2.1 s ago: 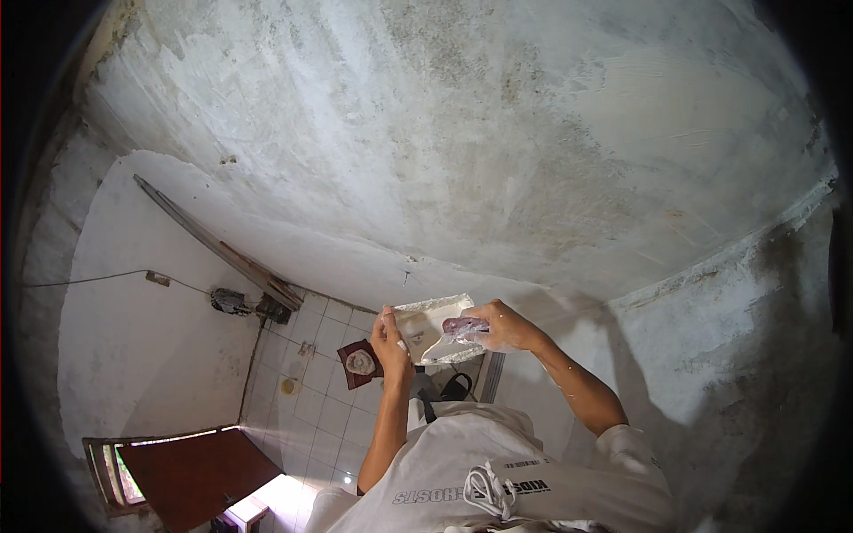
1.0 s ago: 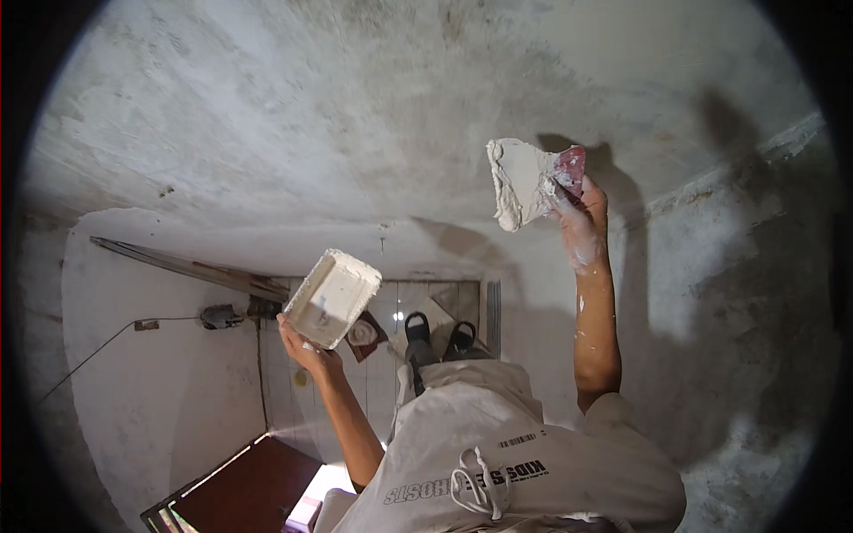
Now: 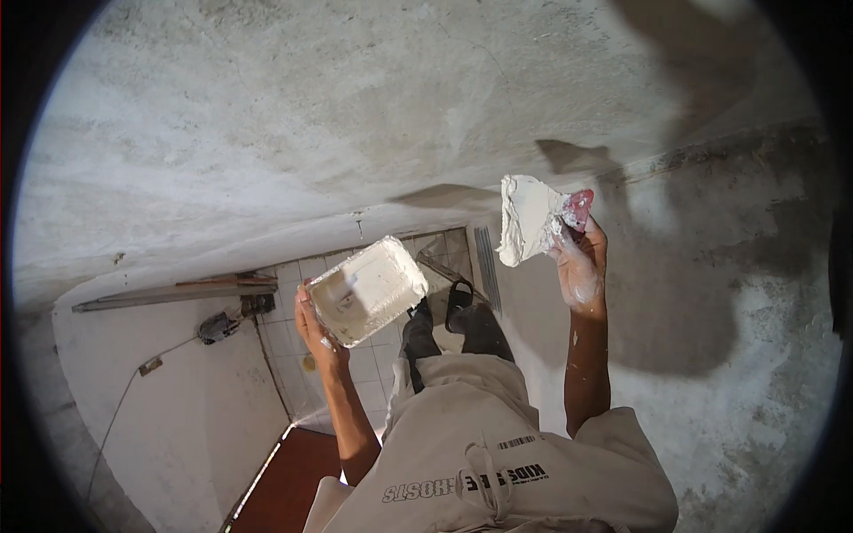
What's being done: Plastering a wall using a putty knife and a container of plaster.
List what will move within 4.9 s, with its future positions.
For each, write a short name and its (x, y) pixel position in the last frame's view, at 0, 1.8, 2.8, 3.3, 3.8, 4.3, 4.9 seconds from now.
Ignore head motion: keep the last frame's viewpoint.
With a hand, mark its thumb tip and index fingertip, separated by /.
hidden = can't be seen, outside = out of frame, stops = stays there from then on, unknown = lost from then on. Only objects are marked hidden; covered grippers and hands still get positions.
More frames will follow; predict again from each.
white rectangular plaster container: (367, 290) (374, 283) (374, 285) (382, 289) (383, 273) (360, 269) (362, 263)
wide putty knife with red grip: (540, 217) (522, 234) (518, 243) (512, 240) (553, 169) (468, 111) (508, 104)
left hand: (299, 298)/(311, 282) (304, 286)/(315, 266) (304, 284)/(321, 266) (310, 292)/(323, 269) (301, 271)/(324, 251) (281, 280)/(301, 254) (285, 270)/(304, 243)
right hand: (557, 232)/(559, 201) (540, 251)/(554, 223) (540, 259)/(549, 231) (534, 253)/(539, 226) (550, 197)/(563, 180) (468, 165)/(469, 133) (493, 160)/(513, 119)

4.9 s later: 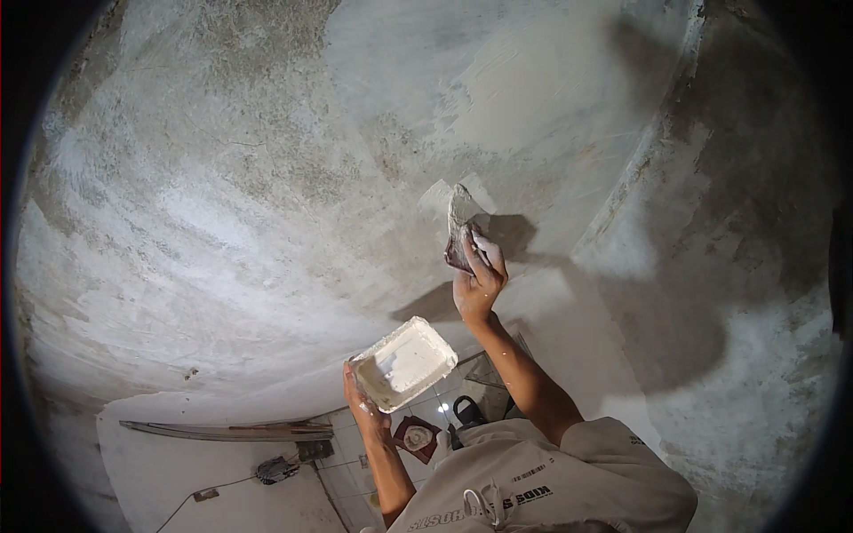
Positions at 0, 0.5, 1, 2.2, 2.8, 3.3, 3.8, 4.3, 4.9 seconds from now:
wide putty knife with red grip: (462, 224) (470, 224) (475, 227) (437, 273) (475, 242) stops
right hand: (468, 262)/(466, 232) (477, 259)/(473, 233) (478, 255)/(475, 235) (454, 289)/(448, 278) (477, 275)/(474, 248) stops

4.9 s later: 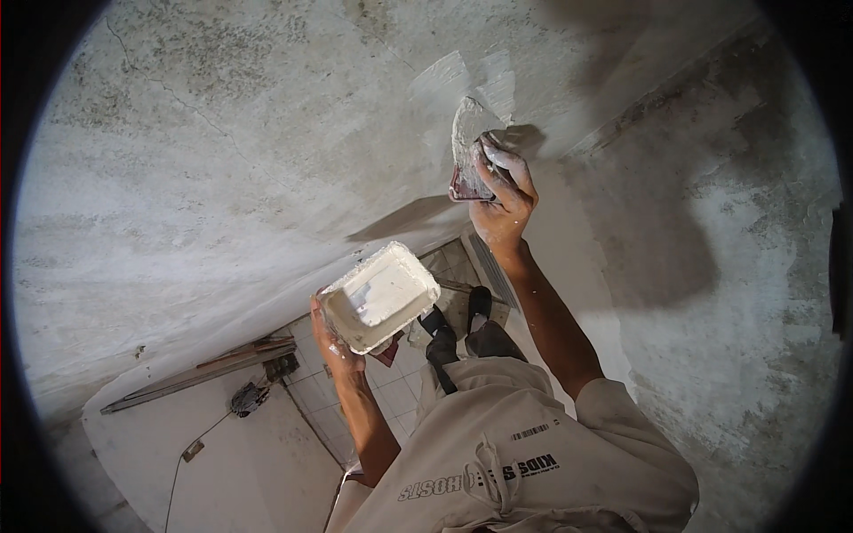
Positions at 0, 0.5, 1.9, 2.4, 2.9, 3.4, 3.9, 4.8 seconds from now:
wide putty knife with red grip: (472, 145) (464, 146) (463, 143) (470, 145) (456, 143) (534, 135) (490, 170) (444, 178)
right hand: (478, 182)/(475, 154) (473, 185)/(467, 153) (473, 179)/(465, 153) (478, 179)/(469, 153) (469, 183)/(460, 152) (514, 173)/(518, 154) (487, 192)/(492, 177) (462, 200)/(458, 188)

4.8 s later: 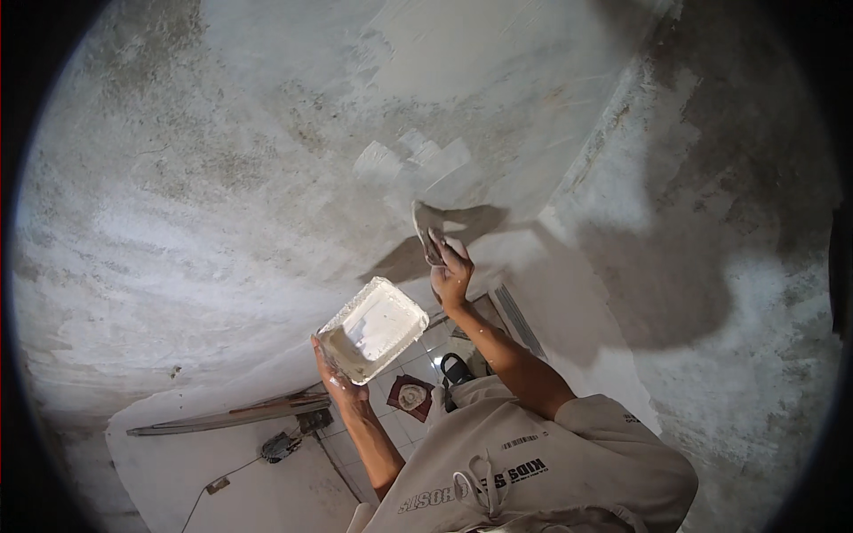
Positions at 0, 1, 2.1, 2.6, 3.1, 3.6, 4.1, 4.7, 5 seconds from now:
white rectangular plaster container: (373, 330) (373, 336) (371, 342) (376, 342) (381, 348) (381, 349) (375, 351) (367, 351) (368, 345)
wide putty knife with red grip: (426, 232) (457, 211) (493, 199) (447, 238) (474, 220) (473, 225) (442, 231) (440, 226) (392, 267)
left hand: (314, 345)/(332, 328) (313, 355)/(329, 337) (317, 361)/(330, 345) (321, 349)/(336, 337) (328, 352)/(339, 341) (329, 356)/(332, 345) (321, 360)/(325, 347) (315, 354)/(330, 338) (327, 362)/(324, 336)
right hand: (444, 249)/(439, 239) (457, 232)/(459, 219) (483, 220)/(490, 208) (453, 254)/(453, 244) (480, 235)/(480, 228) (477, 242)/(478, 233) (441, 256)/(441, 247) (437, 257)/(442, 243) (401, 288)/(400, 272)

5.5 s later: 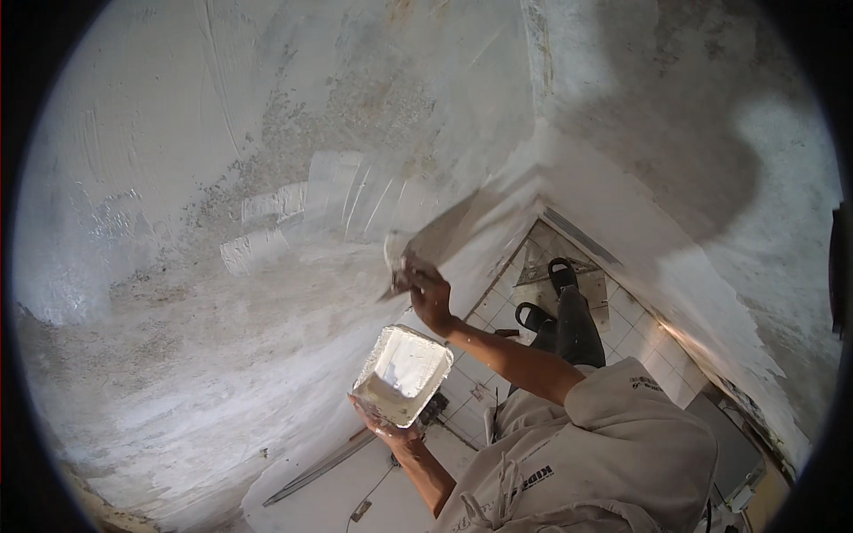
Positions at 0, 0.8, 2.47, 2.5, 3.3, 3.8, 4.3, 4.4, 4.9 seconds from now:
wide putty knife with red grip: (397, 257) (404, 289) (423, 262) (422, 264) (434, 268) (394, 290) (436, 175) (406, 217) (384, 259)
left hand: (358, 410)/(361, 381) (359, 411)/(358, 380) (355, 413)/(355, 381) (357, 414)/(355, 382) (362, 416)/(359, 386) (365, 419)/(360, 383) (370, 408)/(372, 379) (374, 410)/(374, 382) (384, 407)/(382, 379)
right hand: (421, 283)/(408, 266) (433, 304)/(421, 295) (430, 280)/(433, 268) (431, 287)/(434, 274) (458, 281)/(449, 269) (429, 298)/(417, 283) (445, 213)/(442, 191) (421, 246)/(411, 225) (425, 266)/(404, 254)

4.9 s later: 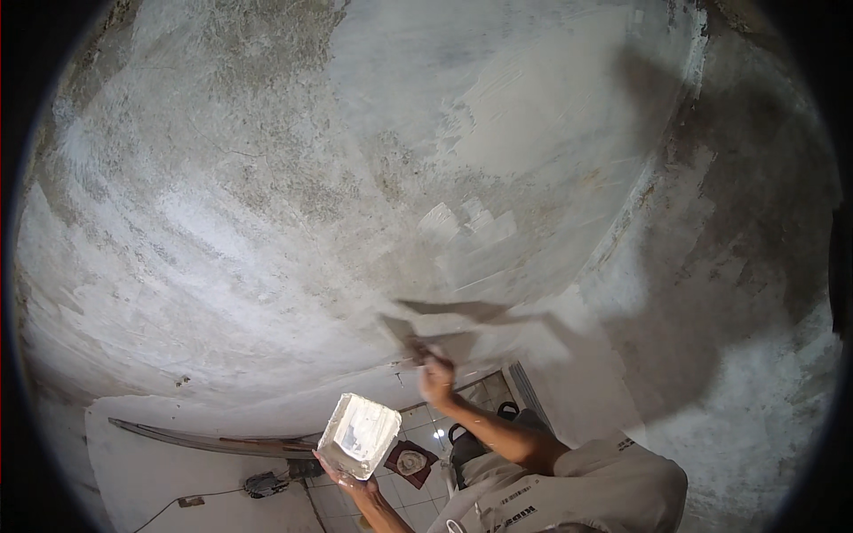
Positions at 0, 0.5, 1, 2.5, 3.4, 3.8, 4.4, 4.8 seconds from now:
white rectangular plaster container: (359, 436) (360, 433) (359, 433) (352, 432) (345, 433) (349, 432) (342, 437) (341, 437)
wide putty knife with red grip: (405, 337) (465, 300) (510, 306) (458, 324) (534, 239) (364, 312) (421, 281) (493, 210)
left hand: (316, 459)/(326, 436) (313, 456)/(319, 433) (311, 450)/(322, 428) (315, 461)/(312, 434) (320, 472)/(307, 440) (312, 463)/(313, 437) (307, 474)/(307, 445) (304, 473)/(306, 446)
right hand: (432, 361)/(424, 342) (453, 325)/(461, 302) (493, 348)/(496, 339) (462, 356)/(460, 337) (506, 291)/(513, 261) (391, 344)/(373, 319) (422, 325)/(417, 299) (473, 265)/(481, 235)

